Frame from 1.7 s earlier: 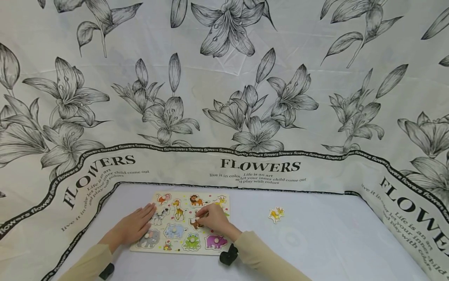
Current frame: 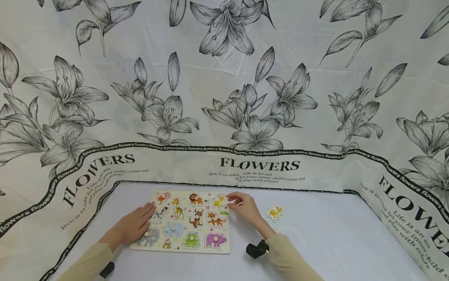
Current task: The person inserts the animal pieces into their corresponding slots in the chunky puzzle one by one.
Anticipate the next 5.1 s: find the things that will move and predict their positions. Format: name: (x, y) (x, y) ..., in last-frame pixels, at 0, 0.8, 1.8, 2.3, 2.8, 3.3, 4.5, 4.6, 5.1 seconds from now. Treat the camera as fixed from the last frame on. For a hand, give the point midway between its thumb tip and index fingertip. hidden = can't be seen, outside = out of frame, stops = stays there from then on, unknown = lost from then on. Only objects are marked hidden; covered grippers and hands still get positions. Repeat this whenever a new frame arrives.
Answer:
yellow animal puzzle piece: (275, 213) hidden (275, 214) (274, 213) (274, 213) (274, 213) (265, 208) (262, 207) (248, 205)
right hand: (234, 200) (257, 201) (279, 208) (282, 209) (282, 210) (282, 210) (272, 205) (269, 204) (255, 202)

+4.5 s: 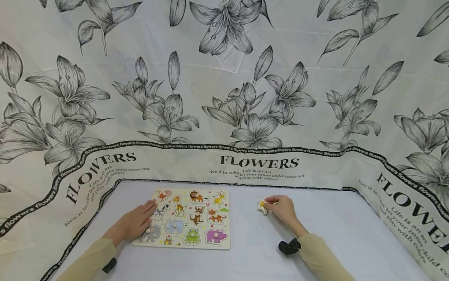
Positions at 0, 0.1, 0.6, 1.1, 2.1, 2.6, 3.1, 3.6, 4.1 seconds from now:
yellow animal puzzle piece: (265, 205) (262, 204) (248, 202) (237, 202) (221, 201) stops
right hand: (271, 202) (269, 201) (255, 199) (243, 199) (228, 198) stops

